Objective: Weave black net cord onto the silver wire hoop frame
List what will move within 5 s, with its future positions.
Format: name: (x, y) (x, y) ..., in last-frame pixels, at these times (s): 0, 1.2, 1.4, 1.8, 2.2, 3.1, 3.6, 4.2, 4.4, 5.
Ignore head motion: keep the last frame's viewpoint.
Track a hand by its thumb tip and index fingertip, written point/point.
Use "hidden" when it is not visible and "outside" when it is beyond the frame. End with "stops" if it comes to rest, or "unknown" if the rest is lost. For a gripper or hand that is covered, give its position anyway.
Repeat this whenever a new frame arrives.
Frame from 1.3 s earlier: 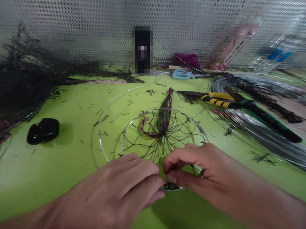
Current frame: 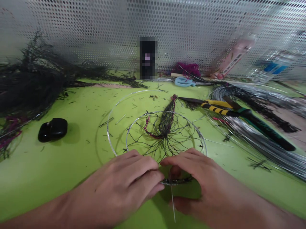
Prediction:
short silver tie wire: (173, 198) (174, 206) (170, 201) (168, 199) (167, 196) (165, 194) (164, 192) (165, 187) stops
left hand: (163, 186)/(161, 182) (150, 180)/(172, 187) (156, 183)/(173, 186) (157, 184)/(175, 181) (157, 184)/(169, 182) (156, 184)/(162, 178) (156, 180)/(158, 169) (156, 180)/(162, 162) (156, 180)/(163, 162) (154, 177)/(160, 154)
right hand: (178, 193)/(168, 185) (175, 190)/(164, 180) (175, 196)/(161, 180) (167, 213)/(161, 178) (166, 213)/(160, 172) (164, 210)/(158, 178) (163, 211)/(160, 175) (164, 202)/(161, 175) (167, 200)/(161, 176) (164, 203)/(159, 176)

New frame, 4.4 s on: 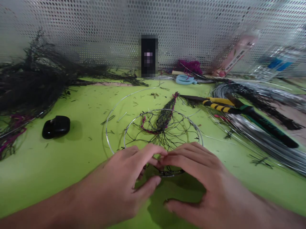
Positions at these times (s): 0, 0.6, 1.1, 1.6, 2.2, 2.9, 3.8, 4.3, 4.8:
short silver tie wire: (166, 183) (167, 183) hidden hidden hidden (164, 168) (163, 175) (165, 180) (163, 181)
left hand: (157, 175)/(164, 158) (155, 173)/(160, 150) (163, 171)/(163, 148) (163, 172)/(169, 160) (165, 176)/(165, 178) (165, 175)/(170, 176) (166, 167)/(164, 173) (165, 168)/(165, 178) (166, 169)/(166, 178)
right hand: (167, 195)/(162, 171) (164, 197)/(160, 171) (160, 201)/(157, 174) (161, 182)/(160, 185) (163, 168)/(156, 164) (171, 165)/(163, 166) (179, 201)/(163, 212) (171, 184)/(170, 177) (172, 190)/(169, 182)

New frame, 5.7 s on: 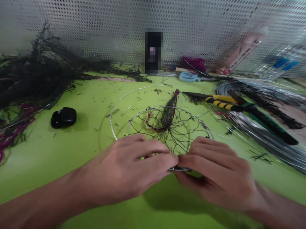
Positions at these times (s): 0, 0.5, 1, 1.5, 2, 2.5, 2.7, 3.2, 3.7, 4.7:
silver wire hoop with black net: (170, 138) (170, 136) (170, 136) (171, 135) (169, 134) (169, 138) (168, 138) (167, 140) (168, 138) (164, 137)
left hand: (166, 166)/(175, 160) (171, 163)/(170, 163) (171, 167)/(166, 163) (164, 162)/(161, 158) (163, 160)/(160, 164) (165, 164)/(161, 169) (165, 174)/(165, 177) (159, 174)/(167, 173) (165, 171)/(160, 170) (163, 170)/(157, 176)
right hand: (178, 163)/(178, 169) (181, 166)/(178, 167) (175, 162)/(174, 167) (173, 161)/(171, 165) (172, 159)/(170, 164) (175, 164)/(174, 171) (176, 164)/(174, 172) (175, 168)/(173, 176) (177, 166)/(175, 175) (166, 163)/(168, 169)

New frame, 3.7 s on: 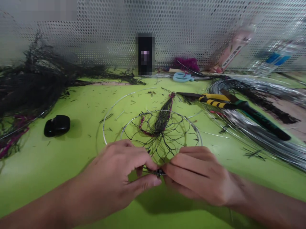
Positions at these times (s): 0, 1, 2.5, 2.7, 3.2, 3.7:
left hand: (157, 175)/(153, 175) (156, 175)/(150, 181) (150, 172)/(147, 186) (153, 172)/(152, 183) (153, 170)/(151, 184) (153, 174)/(149, 186)
right hand: (168, 171)/(167, 179) (160, 167)/(162, 173) (164, 174)/(154, 180) (163, 171)/(158, 171) (158, 174)/(155, 176) (159, 177)/(155, 186)

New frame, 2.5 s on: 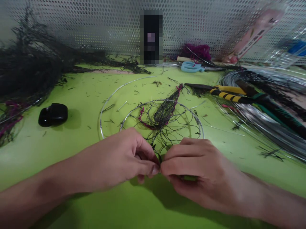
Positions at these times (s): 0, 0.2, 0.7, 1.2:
right hand: (171, 171)/(161, 178) (170, 168)/(165, 168) (164, 171)/(162, 173) (165, 175)/(162, 184)

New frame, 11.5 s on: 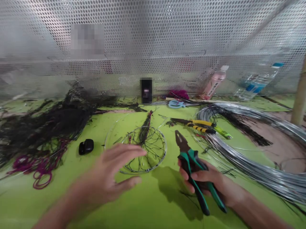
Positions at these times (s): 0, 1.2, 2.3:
silver wire hoop with black net: (143, 149) (143, 81) (167, 84)
green and black pliers: (195, 170) (157, 126) (166, 127)
left hand: (132, 174)/(132, 160) (124, 89)/(128, 99) (140, 117)/(150, 115)
right hand: (189, 175)/(178, 165) (156, 142)/(147, 129) (165, 136)/(159, 111)

